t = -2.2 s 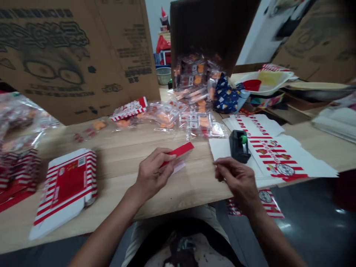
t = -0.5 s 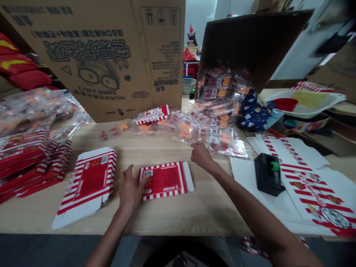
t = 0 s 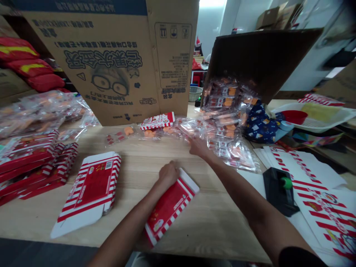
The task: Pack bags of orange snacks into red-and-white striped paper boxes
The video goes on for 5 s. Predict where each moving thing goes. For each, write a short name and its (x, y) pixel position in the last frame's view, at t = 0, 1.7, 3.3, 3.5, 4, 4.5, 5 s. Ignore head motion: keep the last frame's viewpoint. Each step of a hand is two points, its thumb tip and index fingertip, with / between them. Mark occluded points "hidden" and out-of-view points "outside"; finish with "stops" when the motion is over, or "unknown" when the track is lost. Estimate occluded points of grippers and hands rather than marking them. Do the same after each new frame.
red-and-white striped paper box: (170, 205) (187, 244) (199, 260) (201, 263) (186, 206) (186, 189) (189, 182)
clear bag of orange snacks: (189, 130) (204, 168) (211, 189) (215, 199) (232, 205) (185, 184) (190, 176)
left hand: (177, 169)/(176, 169) (174, 189)/(173, 196) (185, 206)/(177, 202) (182, 206)/(175, 200) (178, 191)/(158, 165) (169, 181)/(169, 165) (178, 168)/(175, 169)
right hand: (193, 150)/(189, 141) (208, 175)/(207, 168) (229, 171)/(211, 146) (228, 176)/(205, 152) (230, 181)/(212, 172) (203, 179)/(188, 176) (213, 184)/(203, 169)

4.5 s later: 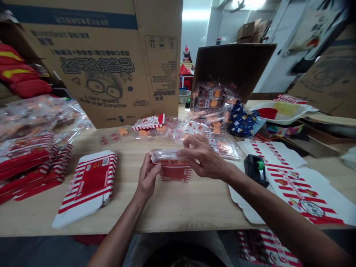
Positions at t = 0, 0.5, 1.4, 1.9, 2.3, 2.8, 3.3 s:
red-and-white striped paper box: (175, 168) (178, 165) (178, 163) (179, 164) (180, 168) (183, 169) (201, 171)
left hand: (161, 162)/(161, 153) (169, 153)/(166, 156) (167, 161)/(170, 160) (175, 167)/(174, 160) (172, 156)/(172, 152) (178, 167)/(180, 163) (189, 166)/(195, 162)
right hand: (188, 158)/(176, 157) (198, 166)/(189, 154) (194, 154)/(189, 154) (196, 164)/(187, 154) (193, 157)/(192, 160) (199, 165)/(188, 159) (264, 176)/(264, 177)

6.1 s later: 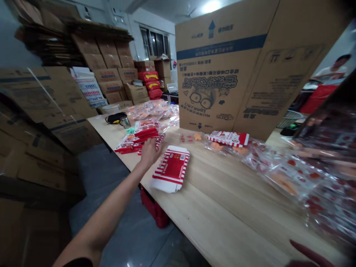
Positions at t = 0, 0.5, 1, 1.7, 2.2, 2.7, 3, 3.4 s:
red-and-white striped paper box: (172, 166) (173, 166) (222, 193) (250, 195) (255, 201) (252, 205) (242, 224) (235, 251)
left hand: (160, 147)/(157, 141) (170, 166)/(160, 161) (218, 189)/(223, 182) (254, 197)/(258, 197) (255, 204)/(257, 209) (244, 205)/(242, 219) (252, 196)/(246, 182) (244, 198)/(240, 206)

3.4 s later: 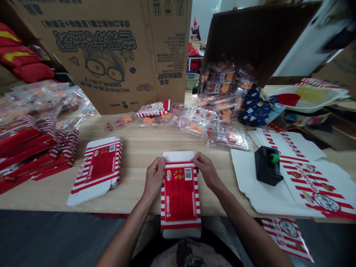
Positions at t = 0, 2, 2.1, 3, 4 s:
red-and-white striped paper box: (180, 194) hidden hidden (192, 156) (187, 159)
right hand: (193, 159)/(196, 164) (271, 159)/(270, 153) (276, 164)/(281, 169) (275, 182)/(279, 190) (186, 159)/(187, 138)

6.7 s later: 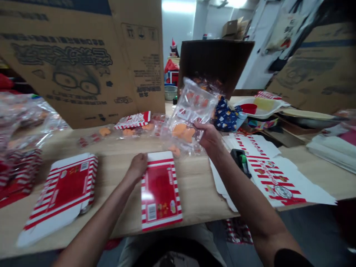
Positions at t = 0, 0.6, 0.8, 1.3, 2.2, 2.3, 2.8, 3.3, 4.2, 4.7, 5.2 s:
red-and-white striped paper box: (160, 191) (173, 218) (172, 221) (173, 222) (168, 229) (169, 231) (153, 180) (143, 177) (145, 182) (148, 180) (150, 172)
clear bag of orange snacks: (191, 113) (180, 152) (179, 155) (177, 157) (175, 175) (173, 177) (153, 152) (143, 157) (152, 181) (155, 175) (155, 166)
left hand: (148, 156)/(149, 163) (152, 178)/(149, 178) (160, 186)/(156, 179) (163, 192)/(158, 190) (161, 212)/(166, 192) (162, 220)/(170, 202) (152, 178)/(146, 165) (134, 171)/(129, 159) (131, 182)/(132, 176) (135, 180)/(126, 174) (134, 172)/(134, 170)
right hand: (192, 124)/(192, 123) (183, 166)/(182, 164) (184, 168)/(181, 166) (185, 152)/(176, 144) (177, 168)/(167, 160) (175, 168)/(164, 162) (163, 159)/(147, 151) (148, 157)/(134, 153) (164, 183)/(157, 179) (171, 177)/(165, 165) (169, 165)/(161, 165)

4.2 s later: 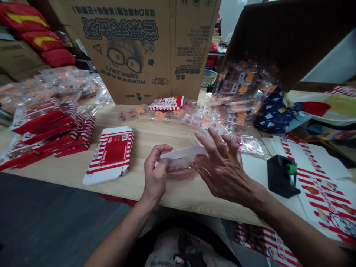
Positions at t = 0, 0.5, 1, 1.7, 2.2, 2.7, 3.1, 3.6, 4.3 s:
red-and-white striped paper box: (182, 163) (187, 162) (188, 155) (186, 159) (188, 163) (190, 164) (193, 165) (199, 166) (200, 168)
clear bag of orange snacks: (181, 164) (187, 159) (189, 149) hidden hidden hidden hidden hidden hidden
left hand: (169, 160)/(170, 154) (175, 159)/(167, 151) (173, 151)/(172, 150) (181, 160)/(178, 148) (178, 153)/(177, 149) (180, 164)/(184, 159) (180, 162)/(188, 157) (196, 163)/(202, 157) (196, 164)/(202, 159)
right hand: (202, 170)/(195, 163) (210, 166)/(207, 152) (209, 153)/(201, 152) (204, 164)/(194, 154) (201, 155)/(195, 156) (210, 164)/(200, 161) (212, 168)/(207, 164) (215, 163)/(207, 158) (216, 168)/(210, 174)

